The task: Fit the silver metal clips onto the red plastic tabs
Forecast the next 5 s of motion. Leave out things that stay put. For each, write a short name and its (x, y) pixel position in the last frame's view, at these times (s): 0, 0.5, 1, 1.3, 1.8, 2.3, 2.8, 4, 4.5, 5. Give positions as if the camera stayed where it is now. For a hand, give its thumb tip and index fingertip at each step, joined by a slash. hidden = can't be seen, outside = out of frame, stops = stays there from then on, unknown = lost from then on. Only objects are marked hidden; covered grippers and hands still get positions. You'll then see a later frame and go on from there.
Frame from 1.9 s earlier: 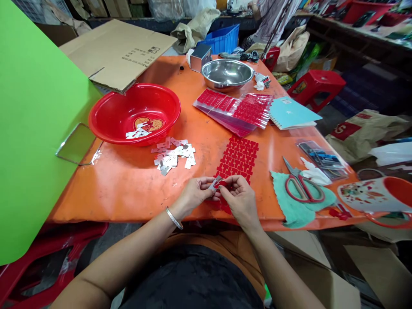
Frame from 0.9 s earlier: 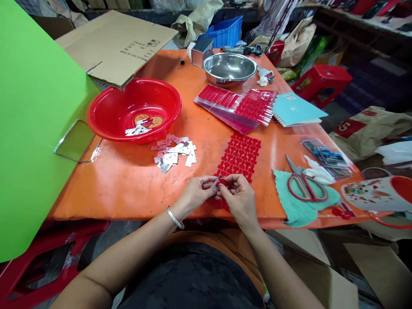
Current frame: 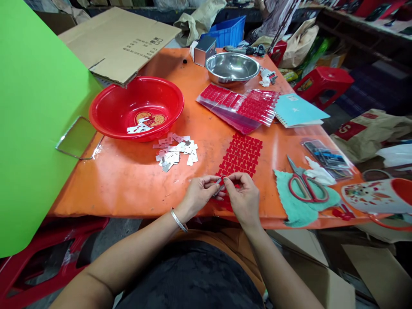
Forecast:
silver metal clip: (219, 189) (221, 182) (205, 173) hidden hidden hidden hidden hidden hidden hidden
red plastic tab: (223, 180) (222, 179) (208, 169) hidden hidden hidden hidden hidden hidden hidden
silver metal clip: hidden hidden hidden hidden (185, 145) (183, 168) (187, 174) (210, 177) stops
left hand: (227, 183)/(226, 181) (224, 183)/(228, 180) (204, 172)/(209, 169) (131, 117)/(137, 113) (143, 127)/(146, 122) (180, 169)/(183, 170) (183, 176)/(186, 176) (211, 180)/(212, 180) (211, 179)/(211, 179) (215, 186)/(216, 178)
right hand: (226, 177)/(228, 180) (225, 176)/(239, 172) (212, 172)/(209, 173) (201, 166)/(198, 168) (182, 151)/(181, 149) (189, 167)/(184, 166) (195, 181)/(189, 172) (219, 192)/(217, 194) (220, 193)/(217, 197) (220, 187)/(225, 189)

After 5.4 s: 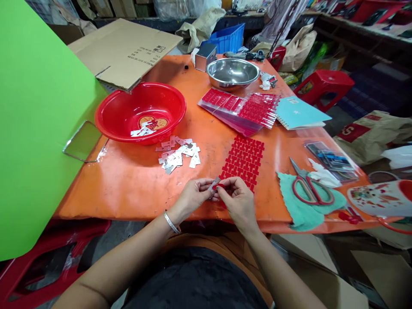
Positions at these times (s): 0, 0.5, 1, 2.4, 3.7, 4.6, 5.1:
silver metal clip: (214, 183) (214, 184) (214, 185) (217, 188) (144, 122) hidden hidden
red plastic tab: (219, 186) (219, 187) (219, 186) (219, 181) (147, 118) hidden hidden
left hand: (223, 191)/(223, 185) (226, 189)/(224, 185) (226, 190)/(225, 185) (223, 188)/(224, 185) (141, 123)/(147, 115) (186, 183)/(186, 186) (186, 185)/(187, 187)
right hand: (218, 186)/(222, 186) (218, 186)/(221, 186) (219, 186)/(222, 186) (223, 181)/(224, 183) (188, 167)/(189, 169) (194, 185)/(191, 182) (195, 192)/(189, 183)

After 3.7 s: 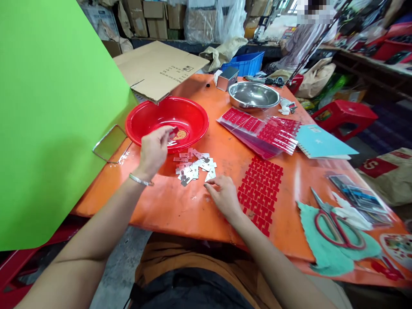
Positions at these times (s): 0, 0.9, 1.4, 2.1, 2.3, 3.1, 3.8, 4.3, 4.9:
silver metal clip: hidden (206, 200) (205, 201) (242, 209) (240, 209) (241, 211) (238, 209) (238, 209) (239, 213)
red plastic tab: hidden hidden hidden hidden (246, 224) (252, 217) (245, 212) (244, 211) (243, 209)
left hand: (170, 135)/(176, 128) (202, 199)/(200, 201) (202, 200)/(201, 202) (240, 211)/(241, 213) (238, 210)/(239, 213) (248, 218)/(243, 211) (247, 218)/(245, 212) (248, 218)/(245, 212) (242, 216)/(244, 212)
right hand: (205, 182)/(205, 184) (211, 202)/(207, 198) (210, 209)/(204, 198) (250, 225)/(247, 225) (251, 225)/(247, 224) (250, 217)/(255, 218) (242, 212)/(248, 212) (241, 212)/(247, 213) (246, 213)/(245, 214)

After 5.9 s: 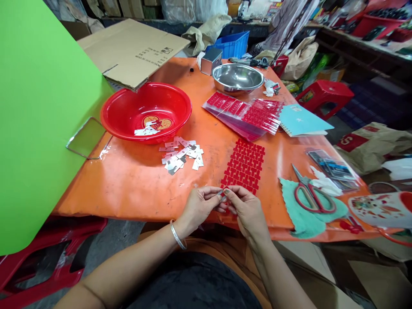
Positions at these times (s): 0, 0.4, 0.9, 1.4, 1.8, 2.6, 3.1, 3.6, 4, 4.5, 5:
silver metal clip: (223, 194) (183, 144) hidden hidden hidden hidden hidden hidden hidden hidden hidden
red plastic tab: (225, 191) (186, 143) hidden hidden hidden hidden hidden hidden hidden hidden hidden
silver metal clip: hidden hidden (189, 149) (184, 153) (200, 174) (200, 186) (208, 180) (232, 192) (238, 190) stops
left hand: (228, 195)/(230, 193) (177, 148)/(186, 143) (141, 129)/(146, 128) (160, 146)/(164, 143) (198, 179)/(199, 175) (195, 186)/(196, 188) (205, 182)/(206, 183) (230, 195)/(233, 197) (236, 193)/(239, 195) (234, 192)/(237, 194) (236, 193)/(236, 194)
right hand: (226, 189)/(227, 189) (206, 178)/(205, 177) (188, 155)/(184, 157) (183, 156)/(180, 153) (198, 180)/(193, 176) (207, 193)/(201, 183) (251, 203)/(250, 205) (255, 203)/(251, 204) (250, 199)/(248, 200) stops

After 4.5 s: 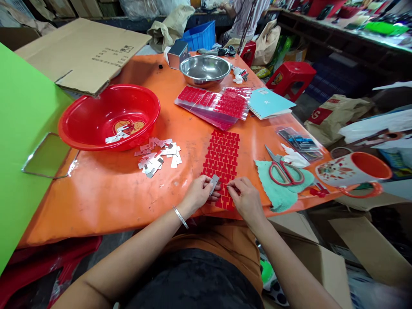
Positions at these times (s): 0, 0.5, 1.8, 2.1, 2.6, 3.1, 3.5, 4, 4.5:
red plastic tab: (228, 185) (227, 186) (215, 186) (216, 186) (216, 185) (214, 184) (215, 181) (215, 182) (210, 179)
left hand: (214, 183)/(216, 184) (215, 183)/(215, 184) (219, 189)/(218, 183) (219, 189)/(219, 184) (219, 190)/(219, 185) (215, 187)/(217, 183) (215, 187)/(219, 183) (216, 187)/(220, 184) (212, 183)/(214, 180)
right hand: (230, 185)/(227, 187) (230, 187)/(226, 185) (214, 186)/(218, 185) (213, 186)/(218, 185) (214, 186)/(218, 184) (213, 187)/(215, 186) (217, 183)/(218, 183) (218, 181)/(219, 183) (211, 176)/(216, 172)

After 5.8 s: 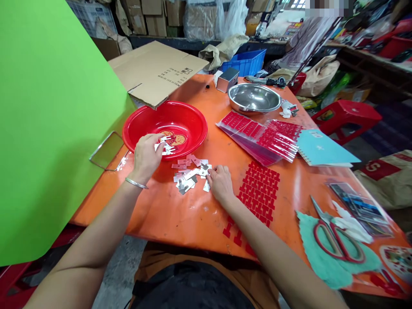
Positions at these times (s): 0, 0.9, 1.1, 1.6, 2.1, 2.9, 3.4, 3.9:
silver metal clip: (210, 171) (216, 200) (212, 204) (211, 206) (226, 202) (239, 197) (236, 193) (235, 192)
left hand: (165, 143)/(166, 135) (214, 202)/(216, 202) (206, 204)/(208, 206) (207, 206)/(206, 207) (228, 206)/(222, 207) (236, 199)/(236, 201) (233, 195)/(233, 196) (233, 195)/(234, 196)
right hand: (208, 175)/(207, 175) (226, 209)/(221, 202) (221, 214)/(216, 199) (218, 216)/(214, 202) (259, 235)/(257, 236) (253, 208)/(248, 211) (245, 205)/(243, 206) (249, 207)/(248, 210)

